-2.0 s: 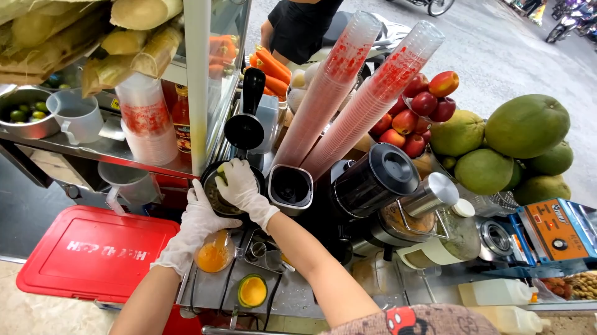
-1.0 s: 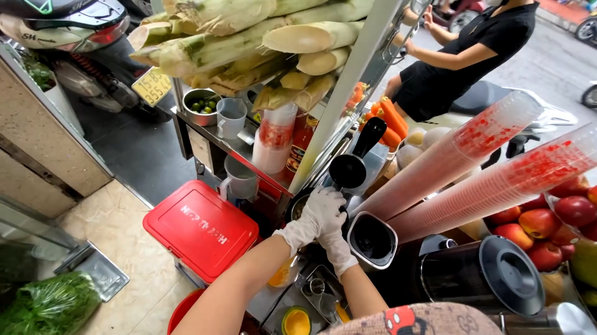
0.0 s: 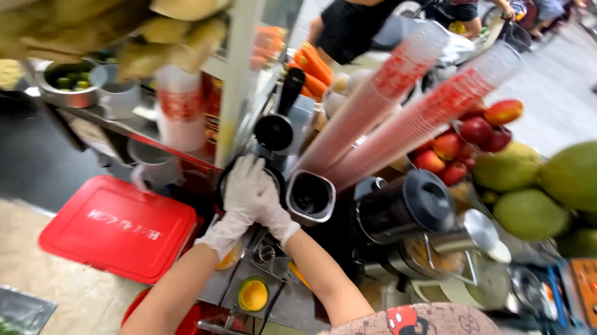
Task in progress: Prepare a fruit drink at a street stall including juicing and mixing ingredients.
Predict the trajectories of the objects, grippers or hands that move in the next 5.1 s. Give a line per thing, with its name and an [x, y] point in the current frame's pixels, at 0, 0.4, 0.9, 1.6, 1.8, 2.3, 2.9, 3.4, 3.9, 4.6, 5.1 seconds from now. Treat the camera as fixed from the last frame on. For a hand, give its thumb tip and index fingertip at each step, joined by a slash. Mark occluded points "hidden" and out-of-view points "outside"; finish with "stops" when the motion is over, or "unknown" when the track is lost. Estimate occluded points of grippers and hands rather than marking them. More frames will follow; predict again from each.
left hand: [268, 185]/[260, 161] [282, 180]/[275, 165] [286, 185]/[284, 174] [267, 181]/[269, 175] [274, 178]/[273, 172] [269, 181]/[268, 176] [273, 175]/[274, 172] [273, 180]/[276, 173] [282, 177]/[279, 173] [282, 187]/[281, 178] [284, 188]/[279, 174]
right hand: [254, 197]/[256, 182] [244, 191]/[251, 177] [244, 194]/[251, 185] [243, 198]/[248, 188] [243, 199]/[248, 187] [239, 205]/[246, 191] [241, 201]/[244, 192] [248, 196]/[251, 182] [246, 194]/[251, 182] [249, 197]/[253, 190] [243, 196]/[246, 183]

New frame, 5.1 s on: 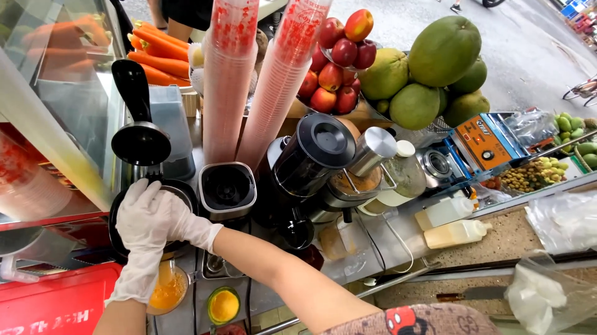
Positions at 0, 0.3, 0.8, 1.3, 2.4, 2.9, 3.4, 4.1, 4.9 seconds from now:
left hand: [173, 198]/[160, 186] [172, 188]/[166, 187] [172, 184]/[168, 185] [168, 183]/[164, 181] [173, 177]/[170, 175] [161, 215]/[134, 202] [185, 230]/[129, 199] [193, 236]/[122, 198] [192, 234]/[122, 198]
right hand: [137, 226]/[134, 212] [144, 225]/[141, 211] [148, 223]/[145, 210] [146, 220]/[144, 208] [160, 217]/[158, 202] [155, 208]/[155, 194] [146, 198]/[155, 189] [146, 202]/[149, 194] [146, 199]/[148, 195]

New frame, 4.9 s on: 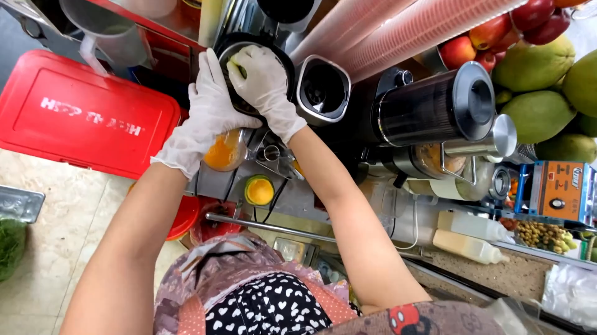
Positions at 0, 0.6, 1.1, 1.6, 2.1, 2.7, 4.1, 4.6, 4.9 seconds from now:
green-skinned orange half: [243, 68] [243, 69] [282, 173] [249, 209] [219, 261] hidden hidden hidden hidden
hollow orange peel half: [259, 191] [259, 191] [259, 191] [259, 191] [218, 265] hidden hidden hidden hidden
dark red cloth: [326, 202] [326, 202] [326, 202] [326, 202] [320, 192] [252, 192] [326, 213] stops
left hand: [259, 127]/[205, 47] [262, 128]/[206, 45] [265, 129]/[224, 58] [250, 224]/[231, 189] [220, 260]/[214, 247] [215, 252]/[198, 238] [371, 143]/[390, 112] [441, 64]/[490, 21] [449, 62]/[480, 28]
right hand: [230, 64]/[233, 60] [235, 64]/[237, 58] [280, 178]/[281, 165] [254, 211]/[255, 192] [314, 209]/[320, 191] [237, 199]/[246, 181] [559, 26]/outside unknown

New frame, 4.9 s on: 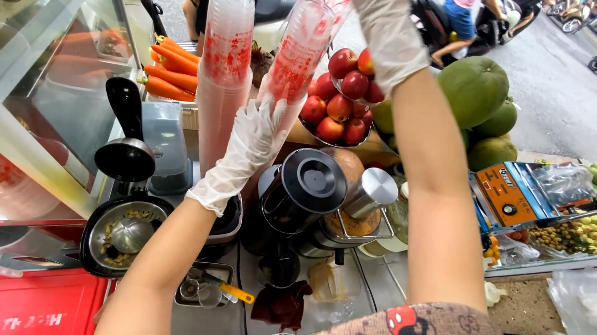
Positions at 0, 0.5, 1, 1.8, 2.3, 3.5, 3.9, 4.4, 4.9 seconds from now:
clear plastic cup with red print: hidden [261, 216] outside outside outside [191, 323] [179, 329] [182, 334] [182, 334]
black plastic jug: [280, 267] [281, 270] [281, 272] [248, 273] [185, 231] [280, 285] [278, 270] stops
left hand: [283, 131]/[282, 101] [218, 224]/[211, 168] outside/[120, 317] outside outside outside/[174, 313] outside/[166, 321] outside outside

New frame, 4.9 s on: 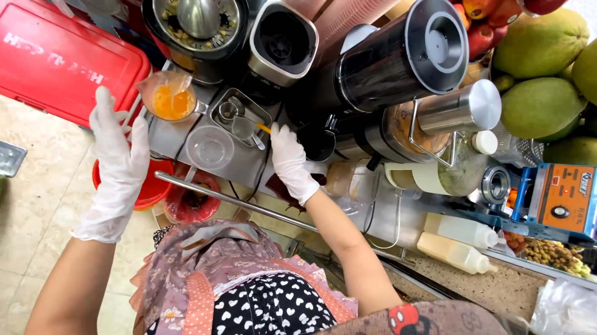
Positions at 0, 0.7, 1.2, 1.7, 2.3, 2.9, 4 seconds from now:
clear measuring jug: [170, 97] [170, 97] [190, 106] [197, 123] stops
clear plastic cup with red print: [209, 148] [258, 165] [246, 156] stops
yellow-handled knife: [263, 128] [277, 128] stops
black citrus juicer with lever: [198, 22] [229, 36] [221, 36] [216, 48] [212, 59] [212, 60] [209, 55]
left hand: [143, 123]/[99, 96] [196, 18]/outside [192, 24]/[177, 2] [189, 44]/[173, 18] [184, 55]/[168, 28] stops
right hand: [281, 141]/[277, 125] [270, 168]/[281, 153] [207, 132]/[223, 100] [191, 148]/[201, 142] [193, 148]/[205, 143] [194, 148]/[207, 148] [191, 148]/[200, 142]

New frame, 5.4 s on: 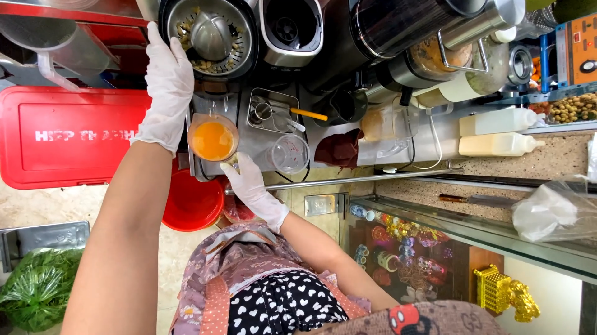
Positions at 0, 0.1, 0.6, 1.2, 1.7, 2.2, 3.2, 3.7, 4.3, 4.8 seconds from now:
clear measuring jug: [213, 139] [213, 152] [311, 186] [303, 168] [263, 156] [223, 128] [185, 119] [185, 119] hidden hidden
clear plastic cup with red print: [288, 154] [288, 154] [288, 154] [274, 158] [256, 160] [175, 182] [266, 163] [276, 143] hidden hidden
black citrus juicer with lever: [211, 39] [208, 38] [199, 44] [199, 44] [199, 44] [199, 44] [154, 44] [271, 31] hidden hidden
left hand: [175, 40]/[148, 23] [173, 39]/[143, 20] [286, 186]/[269, 128] [292, 163]/[280, 124] [268, 167]/[244, 124] [200, 192]/[138, 155] [279, 170]/[235, 142] [285, 149]/[249, 120] [383, 147]/[382, 122] [480, 124]/[499, 99]
right hand: [224, 166]/[232, 162] [226, 178]/[234, 172] [329, 211]/[340, 197] [315, 176]/[326, 162] [266, 174]/[276, 157] [247, 139]/[251, 139] [154, 27]/outside [338, 132]/[340, 111] [523, 63]/[532, 53] [461, 72]/[460, 62]

